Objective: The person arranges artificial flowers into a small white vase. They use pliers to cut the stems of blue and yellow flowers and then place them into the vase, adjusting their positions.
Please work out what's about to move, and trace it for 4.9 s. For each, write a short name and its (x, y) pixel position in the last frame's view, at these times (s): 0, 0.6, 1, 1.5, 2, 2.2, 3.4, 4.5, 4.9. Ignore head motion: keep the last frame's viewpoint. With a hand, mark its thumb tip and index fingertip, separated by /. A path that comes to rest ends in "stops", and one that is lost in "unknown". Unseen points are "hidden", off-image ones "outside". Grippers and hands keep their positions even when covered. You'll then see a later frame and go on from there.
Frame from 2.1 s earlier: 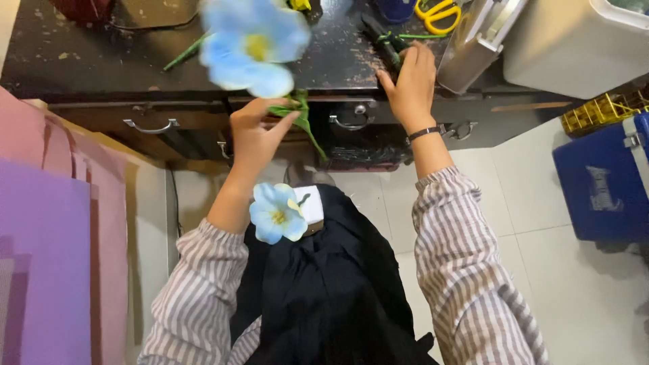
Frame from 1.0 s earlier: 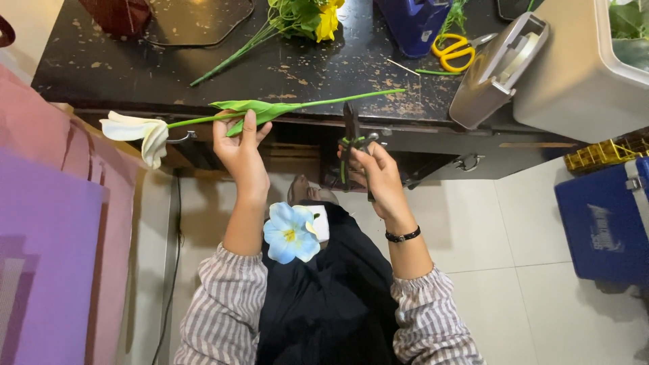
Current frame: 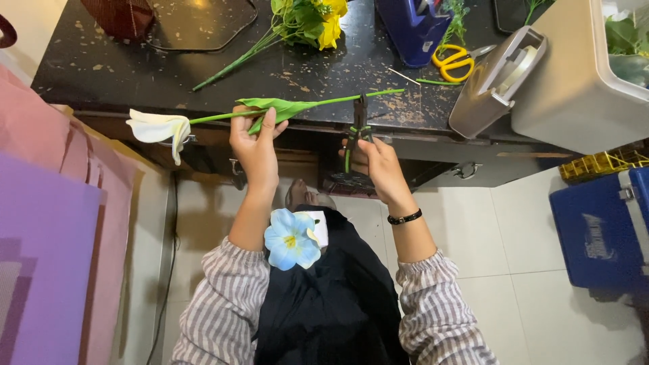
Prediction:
blue artificial flower with leafy stem: (233, 116) (240, 119) (245, 104) (235, 82) (202, 121) (281, 133) (366, 154) (362, 178) (347, 179)
black and green pliers: (359, 136) (359, 140) (364, 135) (362, 135) (397, 87) (414, 99) stops
small white vase: (316, 229) (316, 229) (316, 229) (316, 229) (316, 229) (316, 229) (316, 245) (320, 253) (318, 255)
left hand: (270, 110)/(261, 110) (282, 114)/(274, 111) (291, 103)/(284, 100) (282, 90)/(276, 86) (299, 126)/(294, 115) (326, 151)/(324, 135) (318, 258)/(304, 224) stops
right hand: (359, 139)/(349, 136) (356, 143)/(340, 140) (354, 129)/(350, 143) (355, 141)/(360, 151) (389, 95)/(406, 72) (346, 166)/(346, 150) (320, 218)/(322, 219) (329, 221)/(329, 217) (324, 223)/(326, 215)

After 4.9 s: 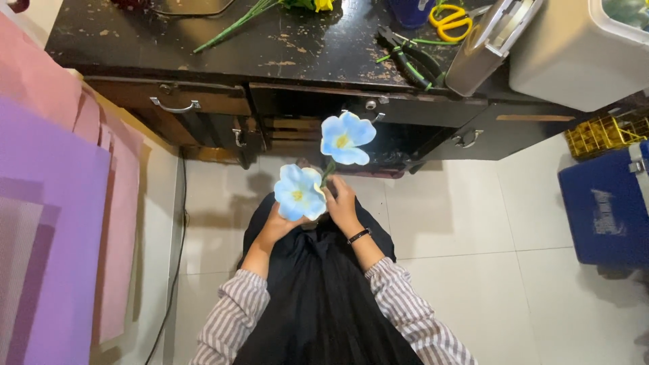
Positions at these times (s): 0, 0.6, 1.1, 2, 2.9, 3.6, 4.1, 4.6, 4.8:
blue artificial flower with leafy stem: (345, 142) (330, 159) (353, 141) (344, 151) (342, 139) (348, 161) (343, 129) stops
left hand: (315, 219)/(302, 187) (316, 214)/(303, 183) (318, 218)/(306, 184) (310, 223)/(299, 189) (315, 219)/(302, 187) (329, 206)/(303, 188) (322, 212)/(301, 183) (283, 194)/(279, 186) (286, 190)/(280, 182)
right hand: (323, 185)/(325, 177) (320, 190)/(323, 177) (334, 186)/(338, 170) (343, 166)/(349, 158) (331, 168)/(349, 145) (326, 189)/(330, 172) (338, 194)/(341, 184) (345, 200)/(341, 196) (345, 201)/(341, 196)

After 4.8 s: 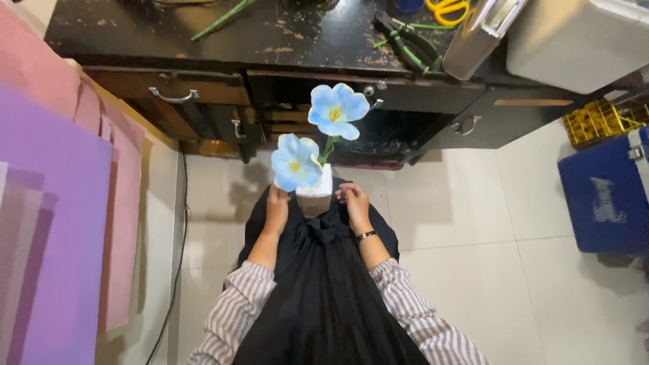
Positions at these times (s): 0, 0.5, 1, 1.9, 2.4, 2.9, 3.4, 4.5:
black and green pliers: (406, 42) (406, 42) (403, 42) (330, 34) (325, 33) (321, 28) (319, 30) (331, 18)
bunch of yellow artificial roses: (223, 19) (223, 19) outside outside outside outside outside outside
left hand: (286, 179)/(279, 172) (267, 149)/(268, 143) (267, 4)/outside outside outside outside outside (266, 7)/(266, 7)
right hand: (345, 190)/(341, 186) (344, 189)/(337, 187) (412, 58)/(415, 55) (333, 14)/(340, 29) (328, 23)/(336, 33) (320, 27)/(329, 32) (313, 29)/(325, 31) (329, 23)/(337, 21)

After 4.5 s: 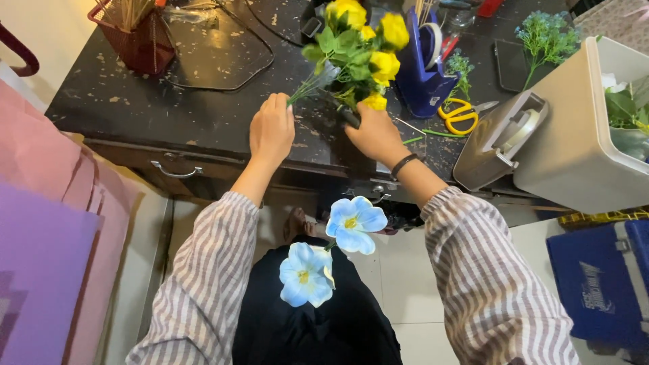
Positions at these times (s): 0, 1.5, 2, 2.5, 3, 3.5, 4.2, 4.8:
black and green pliers: (348, 114) (325, 127) (322, 125) (322, 127) (330, 117) (354, 127) (376, 141) (376, 141)
bunch of yellow artificial roses: (350, 53) (356, 31) (353, 33) (357, 34) (322, 30) (280, 45) (246, 145) (246, 145)
single yellow rose sprig: (367, 99) (367, 99) (367, 99) (367, 99) (367, 99) (367, 99) (348, 87) (422, 126)
left hand: (288, 107)/(287, 106) (282, 104)/(282, 95) (282, 103)/(283, 96) (284, 105)/(283, 96) (274, 100)/(274, 91) (295, 112)/(299, 103) (276, 112)/(281, 103) (243, 116)/(247, 108)
right hand: (348, 126)/(355, 123) (332, 137)/(324, 128) (329, 135)/(325, 127) (309, 134)/(312, 138) (327, 126)/(340, 117) (360, 138)/(376, 116) (353, 112)/(341, 77) (404, 142)/(426, 138)

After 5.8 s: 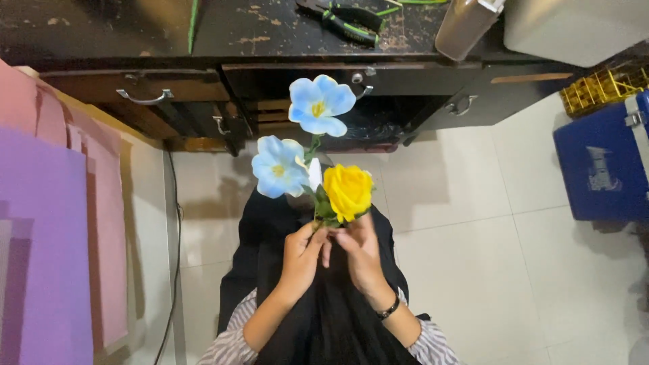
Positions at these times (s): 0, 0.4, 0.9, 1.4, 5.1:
single yellow rose sprig: (343, 195) (374, 209) (366, 217) (344, 182) (284, 243)
left hand: (324, 228)/(337, 234) (323, 230)/(336, 238) (334, 232)/(346, 244) (309, 217)/(314, 212) (329, 234)/(343, 230)
right hand: (338, 230)/(354, 196) (328, 226)/(333, 212) (339, 228)/(350, 214) (329, 183)/(336, 172) (376, 104)/(365, 100)

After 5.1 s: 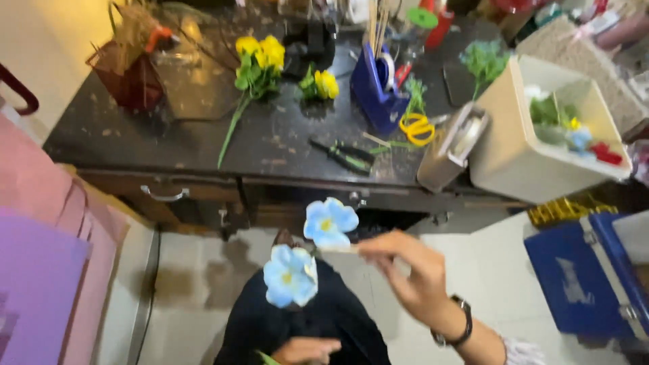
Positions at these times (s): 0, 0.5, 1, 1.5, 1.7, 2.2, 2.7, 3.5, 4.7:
single yellow rose sprig: (269, 358) (232, 361) (309, 304) (375, 207) (386, 168) (385, 149) (383, 156) (419, 118) (466, 121)
thin wooden stick: (340, 249) (360, 343) (409, 325) (447, 245) (447, 211) (469, 192) (476, 198) (461, 202) (446, 197)
left hand: (317, 350)/(331, 345) (333, 340)/(332, 339) (404, 327)/(401, 312) (433, 235)/(431, 233) (435, 200)/(432, 200) (437, 174)/(431, 173) (437, 177)/(432, 175) (445, 170)/(441, 158) (447, 187)/(445, 168)
right hand: (372, 249)/(364, 246) (389, 349)/(382, 352) (438, 339)/(430, 339) (464, 191)/(465, 187) (457, 156)/(452, 164) (452, 167)/(454, 169) (452, 185)/(463, 179) (446, 185)/(457, 181) (441, 202)/(443, 198)

